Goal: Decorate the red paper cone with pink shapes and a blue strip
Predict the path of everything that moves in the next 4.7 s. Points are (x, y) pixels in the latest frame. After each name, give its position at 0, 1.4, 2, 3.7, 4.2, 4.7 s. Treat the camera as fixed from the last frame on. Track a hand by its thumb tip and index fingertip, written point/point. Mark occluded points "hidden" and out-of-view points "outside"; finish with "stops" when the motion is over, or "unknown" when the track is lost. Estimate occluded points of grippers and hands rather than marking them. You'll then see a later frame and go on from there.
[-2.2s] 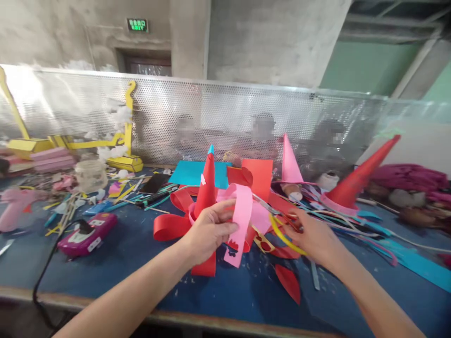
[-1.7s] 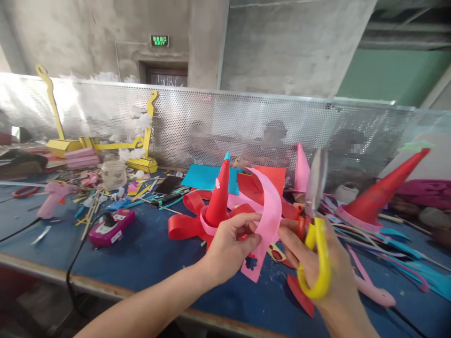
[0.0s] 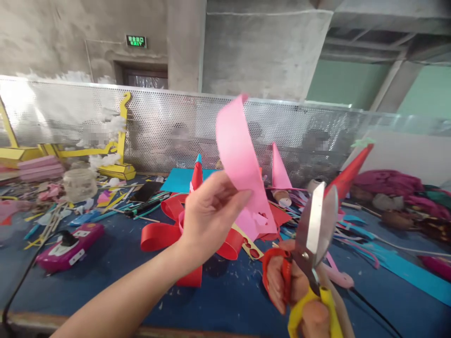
yellow and red handled scissors: (308, 263) (210, 240) (211, 241) hidden hidden (224, 253)
long pink paper strip: (241, 161) (146, 176) (147, 177) (145, 174) (153, 175) (148, 173)
left hand: (249, 193)/(245, 183) (162, 186)/(156, 177) (166, 190)/(160, 182) (171, 194)/(166, 187) (174, 194)/(168, 184) (172, 196)/(168, 183)
right hand: (320, 303)/(264, 260) (204, 249)/(201, 247) (203, 253)/(201, 246) unknown

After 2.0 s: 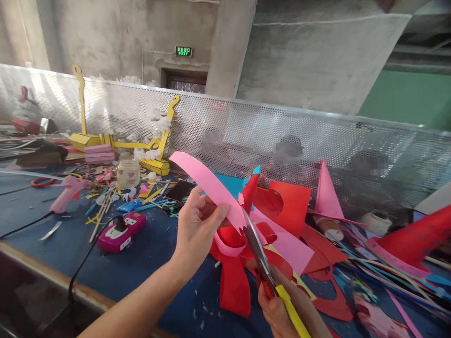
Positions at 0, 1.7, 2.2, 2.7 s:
yellow and red handled scissors: (266, 270) hidden hidden (289, 295)
long pink paper strip: (210, 185) (210, 181) (219, 184) (220, 183)
left hand: (230, 203)/(221, 192) (238, 209)/(228, 199) (243, 210)/(232, 196) (248, 214)/(238, 197)

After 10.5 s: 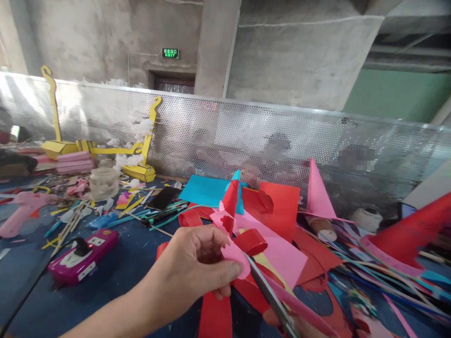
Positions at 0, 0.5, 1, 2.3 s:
long pink paper strip: (296, 304) hidden outside (283, 249)
small jagged pink paper shape: (236, 260) (261, 271) (271, 265) (217, 251)
left hand: (246, 270)/(236, 268) (269, 280)/(267, 291) (281, 271)/(275, 279) (221, 261)/(221, 256)

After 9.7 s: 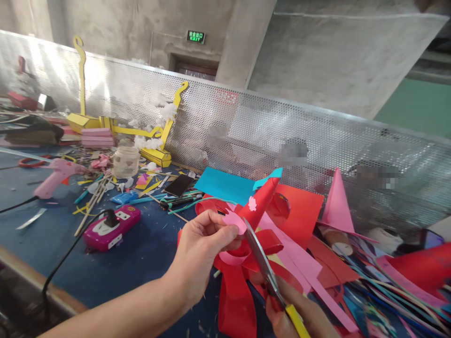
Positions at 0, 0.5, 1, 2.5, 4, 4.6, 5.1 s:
yellow and red handled scissors: hidden hidden hidden (311, 270) (365, 272) (374, 278) (381, 280)
small jagged pink paper shape: (235, 223) (235, 223) (250, 241) (278, 266) (311, 259) (320, 263) (324, 263)
red paper cone with looped petals: (250, 216) (250, 216) (250, 216) (250, 216) (248, 218) (248, 209) (237, 206)
left hand: (243, 226)/(228, 230) (244, 227)/(231, 230) (261, 253)/(259, 255) (289, 273)/(277, 269) (254, 242)/(236, 207) (255, 222)/(245, 205) (235, 224)/(241, 204)

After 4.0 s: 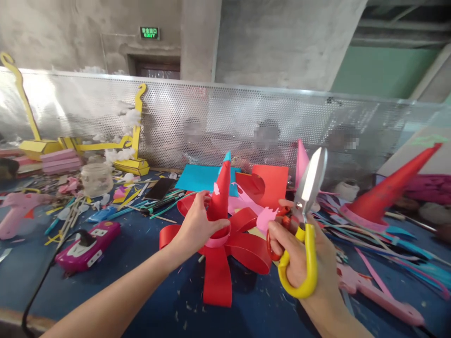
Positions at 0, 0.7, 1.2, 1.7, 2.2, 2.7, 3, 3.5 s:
yellow and red handled scissors: (301, 218) (309, 221) (312, 221) (315, 220) (302, 223) (292, 223) stops
small jagged pink paper shape: (266, 221) (273, 222) (274, 221) (276, 220) (268, 224) (262, 223) stops
red paper cone with looped petals: (220, 202) (217, 194) (201, 193) (208, 192) (221, 199) (222, 197) stops
left hand: (227, 221)/(210, 195) (224, 204)/(216, 191) (201, 209)/(208, 191) (209, 208)/(214, 188) (226, 213)/(219, 202) (230, 209)/(216, 204) (232, 212)/(217, 203) (231, 217)/(217, 202)

